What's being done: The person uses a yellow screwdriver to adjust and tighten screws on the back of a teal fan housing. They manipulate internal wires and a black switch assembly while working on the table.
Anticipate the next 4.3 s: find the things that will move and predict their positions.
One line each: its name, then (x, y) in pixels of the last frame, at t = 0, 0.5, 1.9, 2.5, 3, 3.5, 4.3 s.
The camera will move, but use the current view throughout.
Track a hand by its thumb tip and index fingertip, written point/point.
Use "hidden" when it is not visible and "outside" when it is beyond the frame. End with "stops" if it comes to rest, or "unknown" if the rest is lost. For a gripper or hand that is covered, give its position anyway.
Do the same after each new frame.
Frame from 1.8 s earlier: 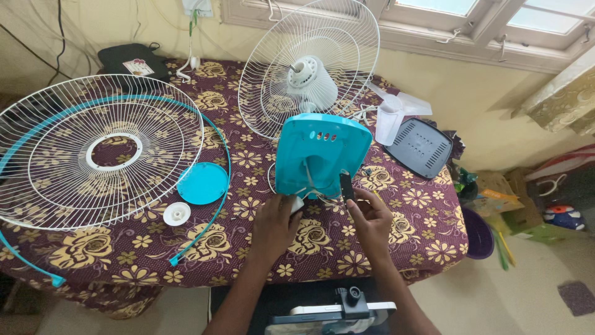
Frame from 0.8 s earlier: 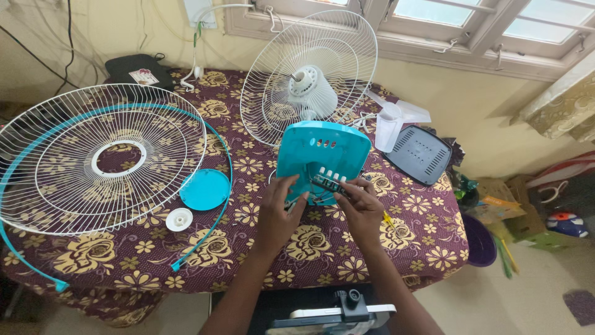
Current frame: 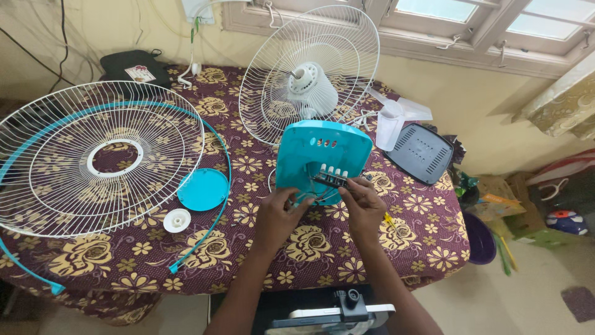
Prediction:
black switch assembly with white buttons: (332, 180) (328, 173) (325, 154) stops
left hand: (312, 203)/(298, 196) (308, 187)/(300, 175) (312, 163)/(306, 154) (310, 158)/(304, 150) stops
right hand: (342, 191)/(347, 182) (341, 185)/(345, 176) (340, 164)/(347, 158) (337, 159)/(345, 153) stops

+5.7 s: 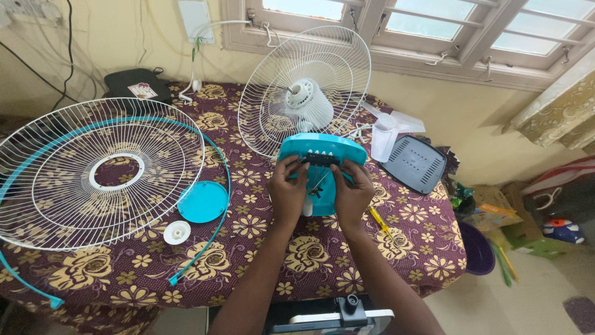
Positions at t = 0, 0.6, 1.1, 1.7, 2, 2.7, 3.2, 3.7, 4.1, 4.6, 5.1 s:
left hand: (307, 165)/(298, 157) (307, 166)/(298, 157) (307, 164)/(298, 157) (305, 165)/(297, 158) (305, 165)/(296, 154) (303, 164)/(298, 155) (303, 165)/(297, 155) (303, 166)/(297, 156) (303, 179)/(289, 162) (291, 234)/(264, 203) (245, 247)/(226, 224)

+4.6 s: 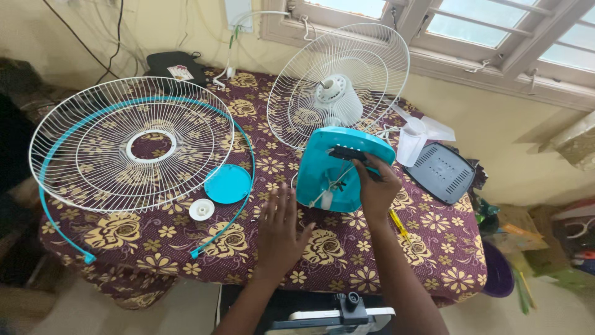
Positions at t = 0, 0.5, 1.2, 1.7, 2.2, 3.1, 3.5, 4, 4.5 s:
left hand: (312, 224)/(291, 190) (266, 230)/(251, 206) (265, 221)/(256, 216) (262, 223)/(259, 221) (261, 221)/(258, 222) (252, 214)/(246, 213) (253, 219)/(248, 215) (272, 223)/(268, 223) (335, 193)/(325, 181)

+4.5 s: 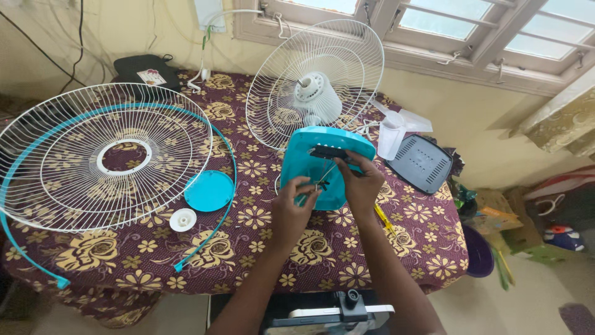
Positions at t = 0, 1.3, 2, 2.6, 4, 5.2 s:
left hand: (318, 192)/(308, 181) (334, 171)/(339, 162) (332, 168)/(335, 161) (332, 165)/(331, 160) (329, 163)/(321, 155) (340, 163)/(335, 146)
right hand: (338, 160)/(347, 150) (344, 162)/(352, 153) (344, 165)/(353, 167) (335, 163)/(336, 158) (332, 161)/(337, 160) (368, 170)/(369, 166)

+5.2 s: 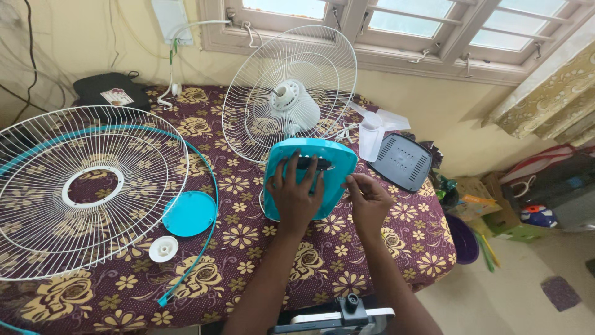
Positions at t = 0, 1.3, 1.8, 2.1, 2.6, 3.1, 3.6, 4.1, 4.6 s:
left hand: (321, 175)/(315, 159) (327, 174)/(315, 159) (325, 174)/(315, 159) (323, 176)/(325, 165) (327, 177)/(331, 171) (326, 174)/(327, 165) (326, 174)/(327, 165) (328, 174)/(326, 171) (330, 175)/(330, 172)
right hand: (349, 179)/(350, 175) (332, 174)/(333, 167) (330, 171)/(333, 168) (330, 173)/(336, 172) (333, 173)/(339, 171) (332, 173)/(335, 170) (331, 174)/(335, 170) (331, 174)/(334, 169) (338, 181)/(334, 168)

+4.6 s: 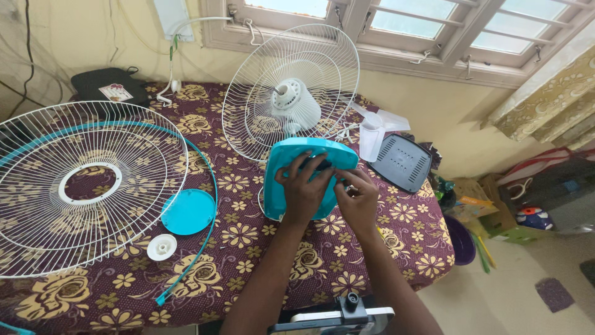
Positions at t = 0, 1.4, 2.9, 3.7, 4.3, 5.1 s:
yellow screwdriver: (378, 231) (388, 200) (355, 200) stops
right hand: (339, 181)/(336, 168) (384, 202)/(388, 196) (351, 211)/(358, 207) stops

